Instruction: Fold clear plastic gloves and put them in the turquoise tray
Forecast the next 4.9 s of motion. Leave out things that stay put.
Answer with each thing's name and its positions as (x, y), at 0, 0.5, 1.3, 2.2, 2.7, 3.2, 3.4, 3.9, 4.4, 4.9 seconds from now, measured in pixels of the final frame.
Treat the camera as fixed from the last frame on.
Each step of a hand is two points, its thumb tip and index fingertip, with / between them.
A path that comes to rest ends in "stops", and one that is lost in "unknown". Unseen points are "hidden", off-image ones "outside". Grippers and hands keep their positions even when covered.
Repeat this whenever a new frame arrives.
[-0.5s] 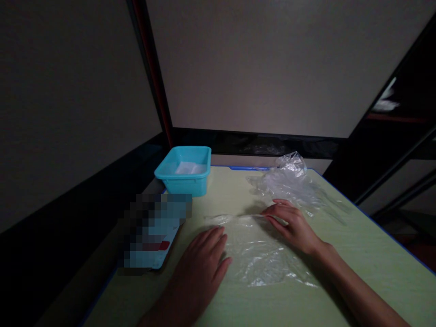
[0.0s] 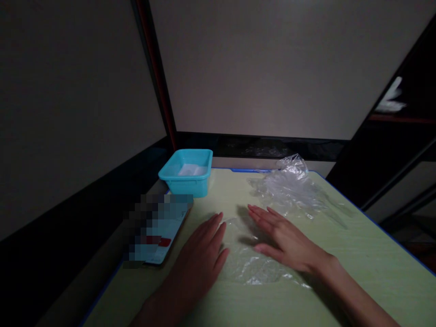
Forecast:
clear plastic glove: (251, 252) (252, 252) (241, 250) (254, 259) (262, 278) (255, 278) (252, 275) (249, 271) stops
left hand: (224, 248)/(228, 226) (261, 250)/(253, 219) (217, 239)/(212, 215) (234, 274)/(242, 256) outside/(269, 294) (222, 240)/(235, 226) (223, 239)/(233, 230) (221, 238)/(230, 230) (222, 240)/(232, 228) (232, 214)/(250, 232)
right hand: (256, 251)/(247, 214) (255, 261)/(250, 219) (256, 264)/(251, 219) (260, 237)/(254, 218) (253, 243)/(236, 228) (279, 220)/(267, 201) (280, 220)/(267, 202) (275, 224)/(261, 199) (271, 224)/(261, 197) (266, 218)/(257, 195)

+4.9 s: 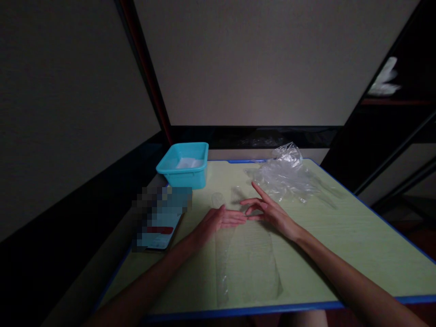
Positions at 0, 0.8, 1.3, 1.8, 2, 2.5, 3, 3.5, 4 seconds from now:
left hand: (228, 202)/(247, 217) (229, 201)/(248, 218) (229, 199)/(249, 215) (230, 199)/(250, 215) (212, 186)/(233, 196) (223, 194)/(244, 209) (230, 199)/(247, 216) stops
right hand: (260, 204)/(252, 184) (261, 204)/(251, 188) (264, 200)/(252, 189) (258, 206)/(248, 194) (264, 200)/(256, 193) (265, 254)/(267, 260) (291, 291)/(299, 300) (296, 296)/(288, 304) (290, 278)/(277, 277)

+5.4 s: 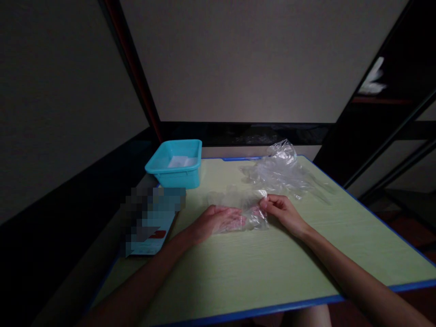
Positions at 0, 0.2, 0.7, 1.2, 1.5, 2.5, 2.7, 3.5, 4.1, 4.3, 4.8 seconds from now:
left hand: (236, 214)/(243, 214) (234, 209)/(242, 212) (228, 203)/(239, 207) (229, 210)/(239, 209) (226, 203)/(229, 198) (217, 204)/(215, 185) (218, 204)/(216, 186) (232, 249)/(226, 215) (232, 262)/(225, 228) (231, 263)/(224, 228) (229, 264)/(232, 231)
right hand: (260, 205)/(261, 212) (262, 214)/(263, 216) (258, 209)/(258, 218) (256, 209)/(261, 216) (256, 211)/(257, 201) (257, 214)/(256, 202) (257, 214)/(257, 201) (255, 246)/(249, 214) (253, 262)/(250, 222) (254, 261)/(252, 222) (248, 273)/(243, 225)

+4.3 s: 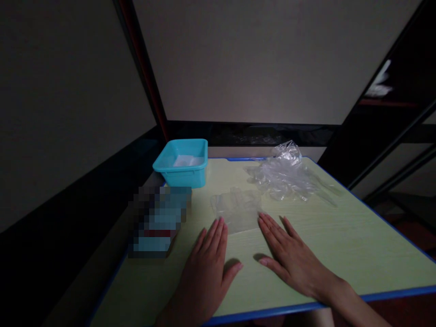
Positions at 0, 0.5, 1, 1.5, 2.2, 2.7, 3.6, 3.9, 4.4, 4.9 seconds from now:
clear plastic glove: (238, 212) (239, 210) (239, 210) (240, 211) (241, 211) (238, 210) (245, 223) (254, 232) (246, 239) (242, 235)
left hand: (238, 262)/(230, 227) (235, 264)/(239, 230) (235, 263)/(239, 232) (234, 263)/(238, 232) (234, 259)/(237, 230) (231, 259)/(236, 229) (220, 240)/(223, 244) (222, 229)/(221, 241) (229, 199)/(227, 203) (212, 220)/(218, 210)
right hand: (261, 261)/(258, 222) (255, 272)/(249, 225) (245, 280)/(237, 229) (272, 261)/(264, 223) (275, 230)/(272, 233) (271, 223)/(263, 221) (278, 227)/(273, 230) (284, 215)/(283, 221) (270, 216)/(275, 221) (275, 215)/(275, 213)

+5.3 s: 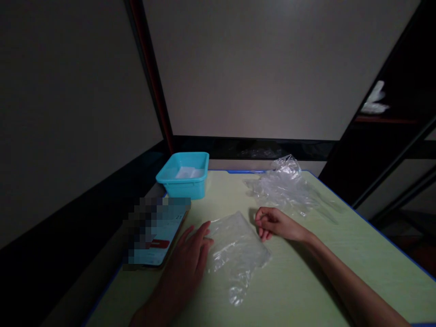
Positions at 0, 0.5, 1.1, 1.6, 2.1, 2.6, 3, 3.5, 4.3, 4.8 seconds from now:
clear plastic glove: (238, 249) (237, 244) (237, 243) (238, 244) (237, 239) stops
left hand: (207, 244)/(212, 224) (206, 246)/(213, 222) (206, 247)/(212, 224) (207, 248)/(213, 225) (207, 251)/(214, 227) (219, 269)/(230, 241) (207, 254)/(218, 239) (244, 270)/(244, 234) (211, 263)/(213, 230) (215, 268)/(218, 233)
right hand: (256, 224)/(258, 226) (262, 261)/(243, 213) (266, 264)/(247, 211) (246, 253)/(237, 213) (245, 249)/(242, 213) (239, 257)/(236, 217) (239, 256)/(236, 217) (239, 256)/(236, 219) (261, 244)/(250, 225) (283, 270)/(280, 272)

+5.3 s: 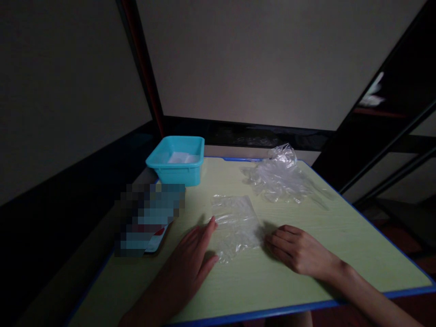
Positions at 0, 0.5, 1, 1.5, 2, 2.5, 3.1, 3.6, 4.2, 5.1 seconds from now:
clear plastic glove: (235, 226) (235, 227) (236, 226) (236, 217) (235, 216) (235, 214) (234, 210) (236, 210) (234, 222) (232, 217)
left hand: (214, 254)/(217, 221) (213, 255)/(216, 221) (210, 253)/(214, 220) (206, 239)/(205, 206) (210, 221)/(205, 195) (211, 219)/(204, 191) (211, 218)/(202, 194) (215, 222)/(212, 197) (214, 224)/(221, 203) (250, 275)/(256, 231)
right hand: (273, 251)/(269, 252) (276, 250)/(263, 244) (265, 231)/(254, 228) (262, 216)/(259, 220) (256, 208)/(255, 202) (253, 209)/(254, 212) (255, 205)/(253, 202) (261, 204)/(252, 189) (268, 226)/(262, 224) (267, 239)/(258, 235)

